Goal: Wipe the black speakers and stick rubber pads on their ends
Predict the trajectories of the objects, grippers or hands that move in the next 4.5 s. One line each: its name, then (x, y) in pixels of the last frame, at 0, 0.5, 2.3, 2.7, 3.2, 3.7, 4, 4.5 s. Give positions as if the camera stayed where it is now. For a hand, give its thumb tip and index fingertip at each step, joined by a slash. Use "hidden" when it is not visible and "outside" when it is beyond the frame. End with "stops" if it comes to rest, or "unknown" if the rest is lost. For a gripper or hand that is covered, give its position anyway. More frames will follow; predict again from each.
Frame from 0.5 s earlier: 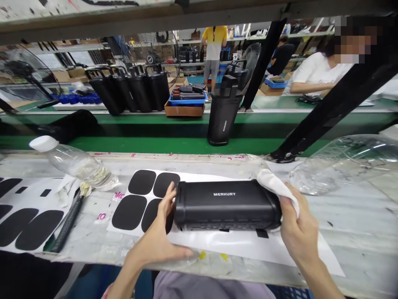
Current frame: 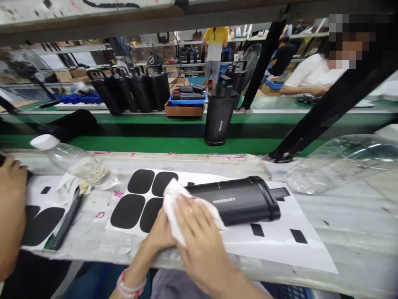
black speaker with handle: (230, 202) (227, 213) (242, 218) (261, 189) (250, 178) (222, 173) (221, 172) (247, 190)
white wiping cloth: (180, 208) hidden (329, 178) (338, 137) (288, 133) (271, 186) (270, 191) (282, 186)
left hand: (189, 229)/(182, 192) (188, 232)/(178, 205) (190, 222)/(177, 190) (271, 212)/(245, 148) (252, 195)/(230, 139) (232, 173)/(195, 131) (234, 169)/(194, 130) (255, 216)/(215, 155)

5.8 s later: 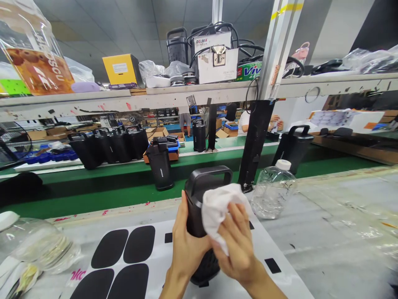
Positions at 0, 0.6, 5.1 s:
white wiping cloth: (221, 209) (236, 199) hidden
left hand: (210, 222)/(182, 192) (211, 236)/(175, 203) unknown
right hand: (212, 235)/(205, 216) (235, 223)/(230, 199) unknown

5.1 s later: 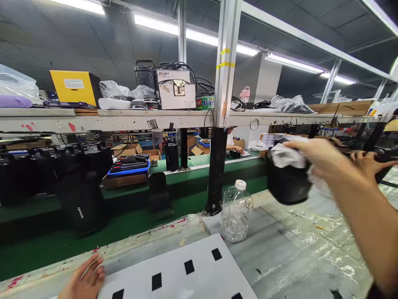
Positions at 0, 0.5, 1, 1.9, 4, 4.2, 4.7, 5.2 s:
white wiping cloth: hidden hidden outside (126, 281) (126, 281) (126, 281) hidden hidden
black speaker with handle: hidden (241, 223) (148, 242) outside outside outside outside outside

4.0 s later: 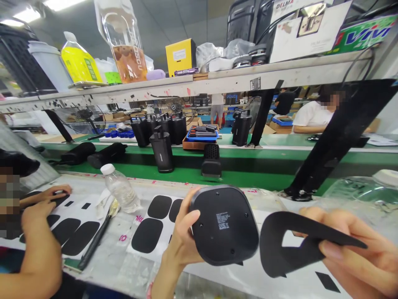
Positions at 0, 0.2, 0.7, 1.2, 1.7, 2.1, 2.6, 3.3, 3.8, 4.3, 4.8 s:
black speaker with handle: (223, 226) (220, 227) (218, 219) (221, 218) stops
black rubber pad: hidden (283, 236) (241, 226) (231, 225) (230, 225) (229, 225) (231, 226) (230, 221) stops
left hand: (223, 244)/(196, 214) (223, 243)/(197, 208) (226, 240)/(190, 189) (227, 241)/(192, 188) stops

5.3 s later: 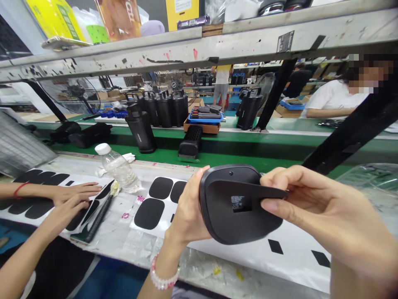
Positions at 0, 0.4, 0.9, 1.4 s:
right hand: (260, 203)/(275, 196) (259, 203)/(273, 195) (256, 199)/(263, 191) (253, 189)/(260, 189)

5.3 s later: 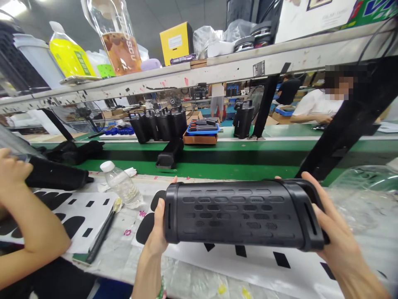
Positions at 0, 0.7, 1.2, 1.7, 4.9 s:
black speaker with handle: (241, 214) (225, 216) (241, 224) hidden (236, 189)
left hand: (158, 194)/(172, 181) (153, 205)/(166, 190) (172, 192)/(182, 187) unknown
right hand: (308, 199)/(303, 175) (298, 187)/(303, 211) (355, 212)/(341, 238) unknown

